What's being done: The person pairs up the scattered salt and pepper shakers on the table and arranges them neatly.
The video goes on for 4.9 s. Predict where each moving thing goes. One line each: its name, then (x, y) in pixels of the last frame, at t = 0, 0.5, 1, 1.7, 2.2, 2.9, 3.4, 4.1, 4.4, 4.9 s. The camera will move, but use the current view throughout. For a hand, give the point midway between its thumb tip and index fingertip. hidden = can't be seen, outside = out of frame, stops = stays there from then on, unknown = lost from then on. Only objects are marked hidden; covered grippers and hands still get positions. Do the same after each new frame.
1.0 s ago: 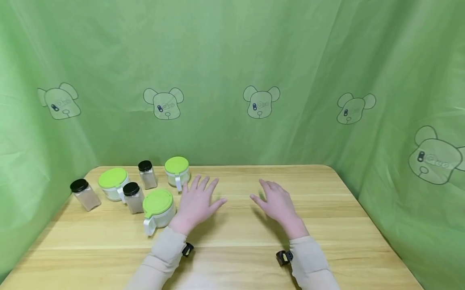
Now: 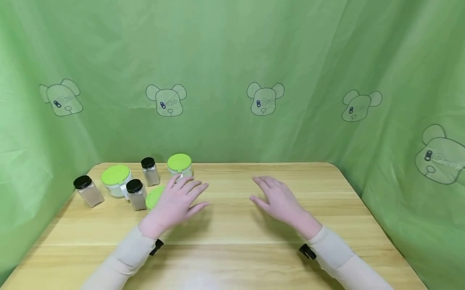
left hand: (219, 194) (198, 192) (173, 187) (153, 183) (152, 185) (150, 188) stops
right hand: (262, 186) (255, 192) (244, 196) (225, 201) (202, 212) (184, 204) (174, 201) (168, 198) (173, 199) (176, 198)

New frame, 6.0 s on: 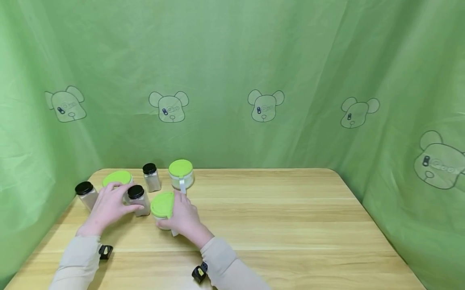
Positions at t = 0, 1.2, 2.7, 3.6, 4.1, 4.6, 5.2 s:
seasoning jar with green lid and white handle: (164, 209) (174, 204) (225, 194) (251, 193) (264, 193) (273, 191) (284, 191)
glass shaker with black cap: (139, 201) (145, 200) (178, 199) (204, 198) (216, 197) (225, 195) (236, 194)
left hand: (152, 194) (158, 196) (193, 195) (218, 193) (230, 193) (238, 191) (250, 191)
right hand: (180, 204) (188, 197) (237, 189) (263, 188) (274, 189) (284, 187) (295, 186)

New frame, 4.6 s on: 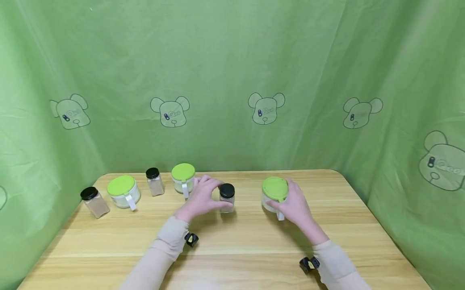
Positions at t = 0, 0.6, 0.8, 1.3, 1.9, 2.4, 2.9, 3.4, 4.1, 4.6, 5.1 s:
seasoning jar with green lid and white handle: (275, 193) (286, 194) (290, 194) (299, 194) (311, 195) (317, 195) (324, 194) (326, 196) (327, 198) stops
glass shaker with black cap: (227, 198) (238, 197) (241, 197) (252, 196) (268, 197) (279, 198) (291, 198) (299, 199) (304, 201) stops
left hand: (240, 194) (251, 194) (255, 194) (266, 193) (280, 194) (291, 194) (303, 193) (312, 194) (317, 195) stops
right hand: (286, 190) (297, 189) (300, 189) (309, 190) (322, 190) (327, 190) (334, 190) (337, 191) (336, 194) stops

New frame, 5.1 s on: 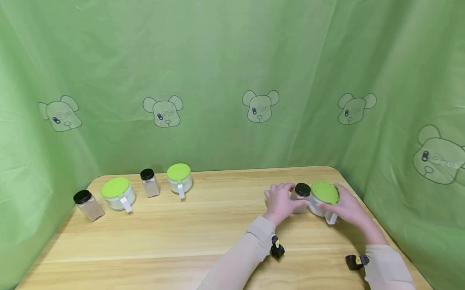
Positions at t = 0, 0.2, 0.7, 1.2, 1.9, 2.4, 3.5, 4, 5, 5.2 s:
left hand: (314, 193) (313, 193) (313, 193) (307, 191) (293, 204) (278, 208) (250, 207) (239, 206) (219, 196) (215, 193)
right hand: (333, 193) (333, 195) (334, 192) (339, 188) (338, 186) (335, 184) (317, 189) (309, 193) (293, 204) (290, 206)

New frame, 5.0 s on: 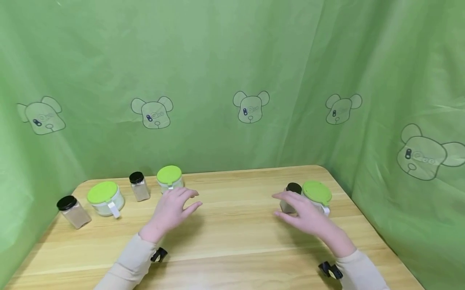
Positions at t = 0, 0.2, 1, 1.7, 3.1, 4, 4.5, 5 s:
left hand: (212, 198) (207, 195) (187, 184) (174, 182) (152, 175) (152, 180) stops
right hand: (285, 204) (282, 206) (255, 216) (236, 213) (205, 198) (192, 189) (188, 181) (183, 176)

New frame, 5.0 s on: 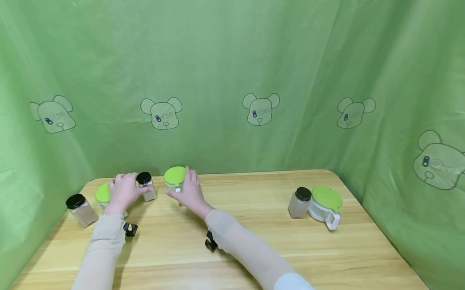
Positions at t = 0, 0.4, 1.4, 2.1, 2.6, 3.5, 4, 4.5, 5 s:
seasoning jar with green lid and white handle: (177, 180) (176, 180) (176, 180) (178, 182) (182, 184) (189, 187) (196, 189) (200, 189) (206, 191)
glass shaker with black cap: (147, 186) (147, 186) (146, 186) (148, 186) (150, 188) (158, 193) (163, 195) (168, 196) (174, 198)
left hand: (158, 180) (158, 181) (158, 180) (160, 179) (163, 181) (173, 187) (177, 189) (181, 191) (188, 193)
right hand: (190, 178) (189, 175) (189, 176) (191, 177) (195, 179) (201, 182) (207, 184) (212, 184) (217, 185)

